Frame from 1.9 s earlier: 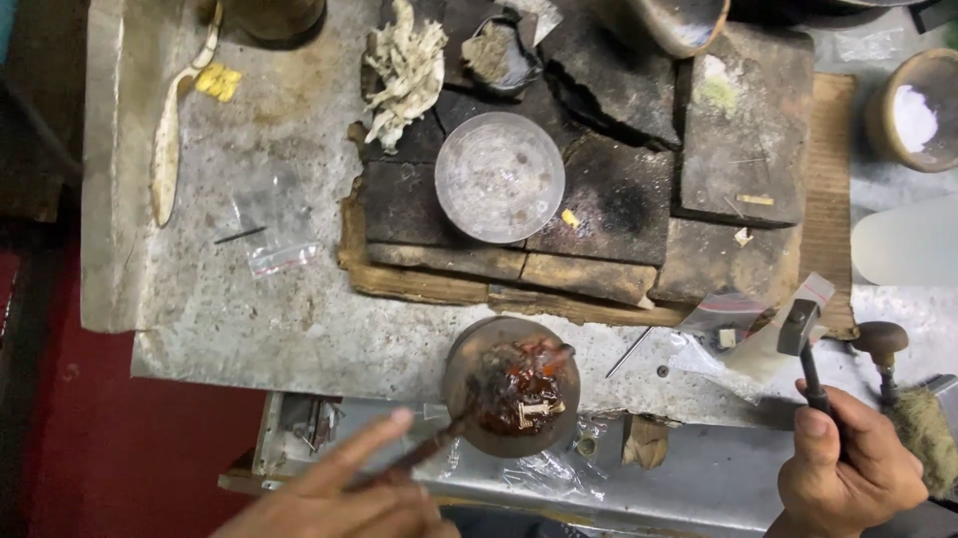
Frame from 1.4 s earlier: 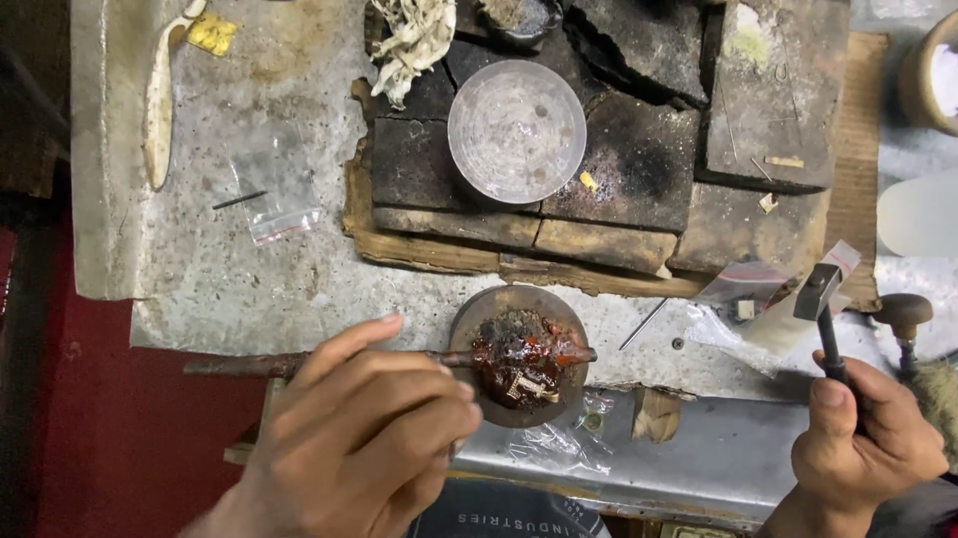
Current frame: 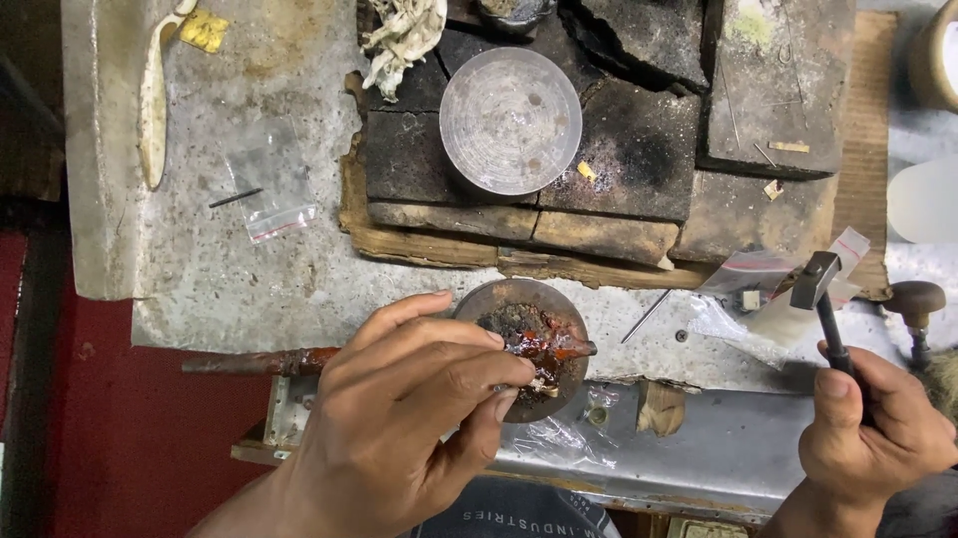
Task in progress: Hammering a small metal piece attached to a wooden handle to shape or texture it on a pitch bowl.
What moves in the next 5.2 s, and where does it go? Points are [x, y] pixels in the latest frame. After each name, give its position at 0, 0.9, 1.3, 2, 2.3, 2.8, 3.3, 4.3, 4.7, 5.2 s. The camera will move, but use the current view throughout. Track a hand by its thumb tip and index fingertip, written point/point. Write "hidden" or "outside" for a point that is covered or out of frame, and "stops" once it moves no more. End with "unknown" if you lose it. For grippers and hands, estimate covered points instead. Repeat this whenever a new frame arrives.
small steel hammer with black grip: [829, 326] [829, 327] [924, 360] [688, 389] [684, 387] stops
thin steel punch: [500, 389] [476, 397] [168, 352] [230, 358] [235, 358] [231, 363] [236, 361] [241, 359] stops
left hand: [496, 392]/[521, 373] [483, 396]/[498, 386] [180, 340]/[228, 325] [228, 353]/[263, 342] [232, 354]/[266, 343] [230, 360]/[265, 350] [234, 358]/[268, 348] [238, 360]/[269, 347] stops
right hand: [833, 368]/[843, 347] [833, 369]/[846, 349] [886, 410]/[865, 388] [684, 428]/[650, 431] stops

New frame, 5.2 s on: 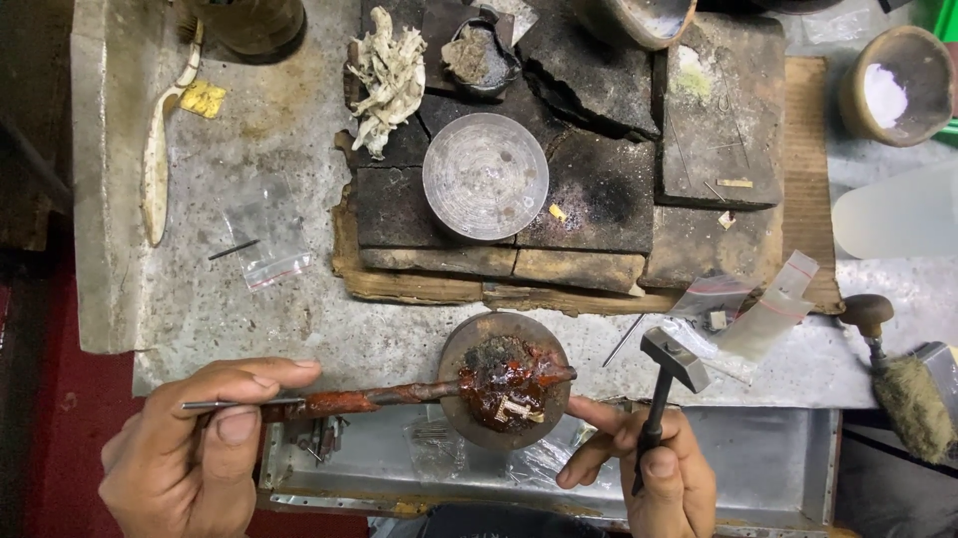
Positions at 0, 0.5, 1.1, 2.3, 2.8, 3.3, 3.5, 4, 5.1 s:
small steel hammer with black grip: [659, 400] [658, 400] [659, 400] [658, 401] [664, 381] [663, 367] [724, 367] [715, 362] [728, 351]
thin steel punch: [242, 403] [243, 403] [243, 403] [243, 403] hidden hidden hidden [402, 465] [405, 458]
right hand: [657, 447]/[629, 449] [657, 448]/[630, 449] [657, 448]/[628, 449] [656, 447]/[626, 448] [659, 428]/[626, 430] [666, 417]/[629, 417] [714, 423]/[676, 412] [712, 411]/[679, 405] [722, 414]/[687, 396]

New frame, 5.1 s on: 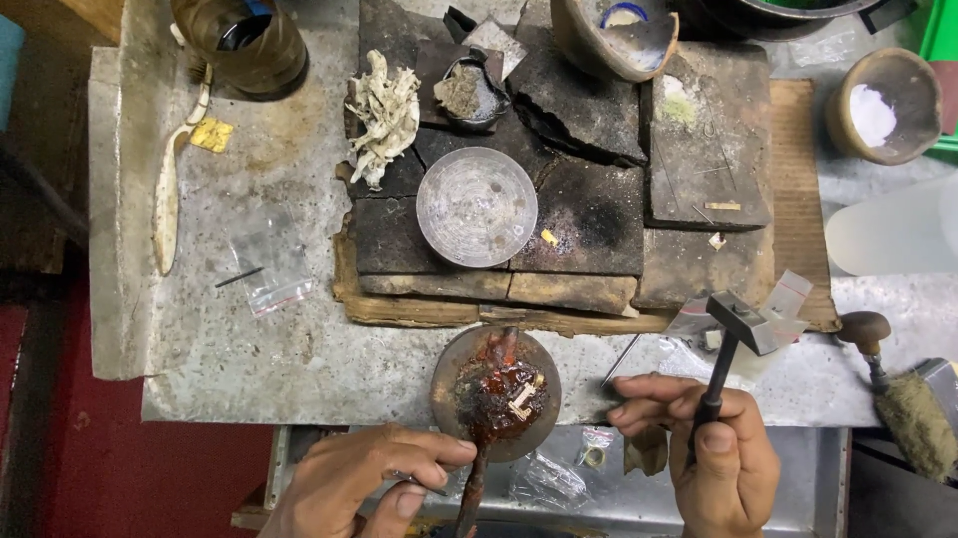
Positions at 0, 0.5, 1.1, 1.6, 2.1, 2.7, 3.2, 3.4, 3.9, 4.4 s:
small steel hammer with black grip: [721, 366] [719, 368] [718, 368] [715, 370] [713, 371] [712, 371] [711, 371] [715, 375] [716, 384] [715, 384]
thin steel punch: [398, 477] [398, 477] [398, 473] [399, 472] [398, 473] [399, 476] [400, 483] [441, 475] [511, 398] [510, 399]
left hand: [419, 484]/[440, 478] [422, 486]/[439, 478] [421, 481]/[441, 475] [422, 479]/[442, 474] [422, 482]/[440, 475] [422, 484]/[440, 475] [427, 484]/[441, 476] [462, 460]/[473, 447] [510, 403]/[523, 380] [509, 401]/[521, 381]

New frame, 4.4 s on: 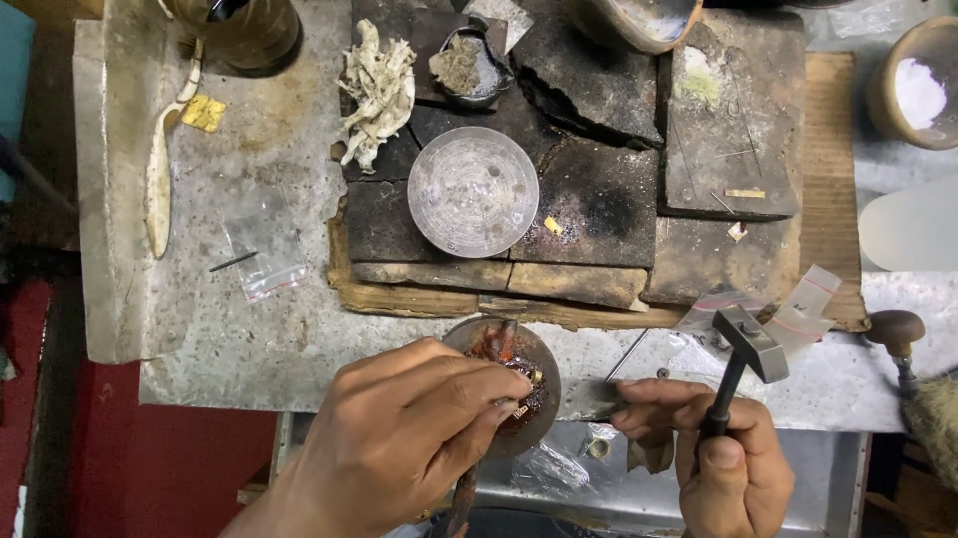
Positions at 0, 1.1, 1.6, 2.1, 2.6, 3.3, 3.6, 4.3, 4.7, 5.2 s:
small steel hammer with black grip: [728, 387] [667, 447] [644, 437] [637, 439] [781, 409] [804, 372] [800, 367] [793, 371] [791, 372] [783, 381]
thin steel punch: [504, 402] [547, 403] [535, 400] [523, 397] [513, 394] [516, 388] [515, 388] [518, 386] [521, 387] [528, 391]
left hand: [503, 403]/[517, 383] [534, 392]/[531, 395] [530, 391]/[528, 391] [531, 399]/[533, 389] [506, 402]/[519, 382] [509, 392]/[525, 374] [505, 394]/[522, 374] [508, 392]/[524, 379] [514, 393]/[524, 381] [524, 395]/[528, 383]
right hand: [724, 438]/[689, 425] [745, 504]/[758, 430] [717, 497]/[722, 420] [716, 508]/[721, 425] [833, 473]/[842, 409] [838, 425]/[843, 386] [837, 425]/[838, 386] [833, 423]/[832, 386] [829, 422]/[830, 388] [817, 430]/[821, 390]

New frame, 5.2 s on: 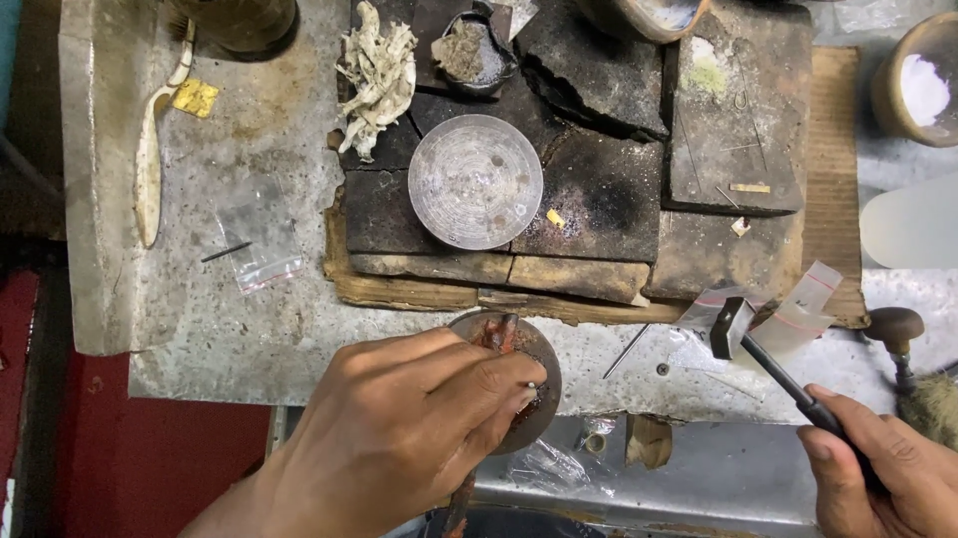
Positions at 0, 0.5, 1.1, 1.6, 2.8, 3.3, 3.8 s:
small steel hammer with black grip: [781, 377] [697, 440] [666, 467] [640, 444] [762, 341] [753, 337] [751, 336]
thin steel punch: [530, 386] [542, 397] [547, 399] hidden [491, 407] [510, 391] [514, 391]
left hand: [526, 389]/[530, 377] [533, 379]/[540, 379] [543, 387]/[534, 387] [536, 382]/[533, 384] [493, 405]/[513, 389] [509, 391]/[525, 373] [509, 391]/[526, 373]
right hand: [815, 425]/[819, 386] [758, 492]/[767, 418] [735, 492]/[740, 430] [721, 506]/[727, 420] [788, 382]/[788, 369] [780, 380]/[785, 361] [776, 379]/[781, 359]

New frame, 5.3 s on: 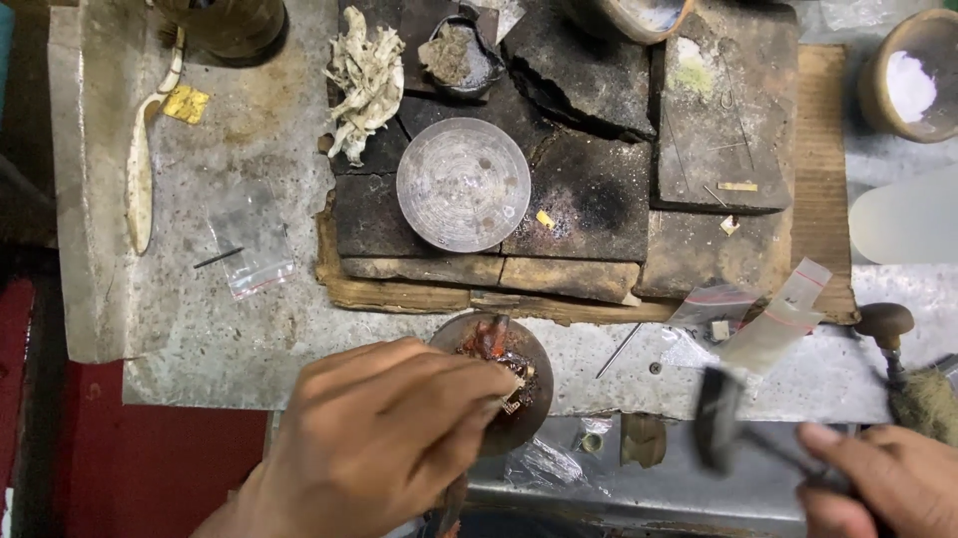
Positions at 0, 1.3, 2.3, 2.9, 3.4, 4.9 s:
small steel hammer with black grip: [775, 451] [819, 310] [792, 319] stops
thin steel punch: [497, 400] hidden [499, 344] [503, 342] [510, 342] [522, 356]
left hand: [490, 403]/[501, 382] outside [493, 347]/[512, 336] [494, 345]/[509, 337] [499, 346]/[514, 336] [513, 355]/[524, 340]
right hand: [804, 442]/[850, 492] [818, 360]/[822, 332] [805, 363]/[817, 337] [806, 362]/[817, 341] stops

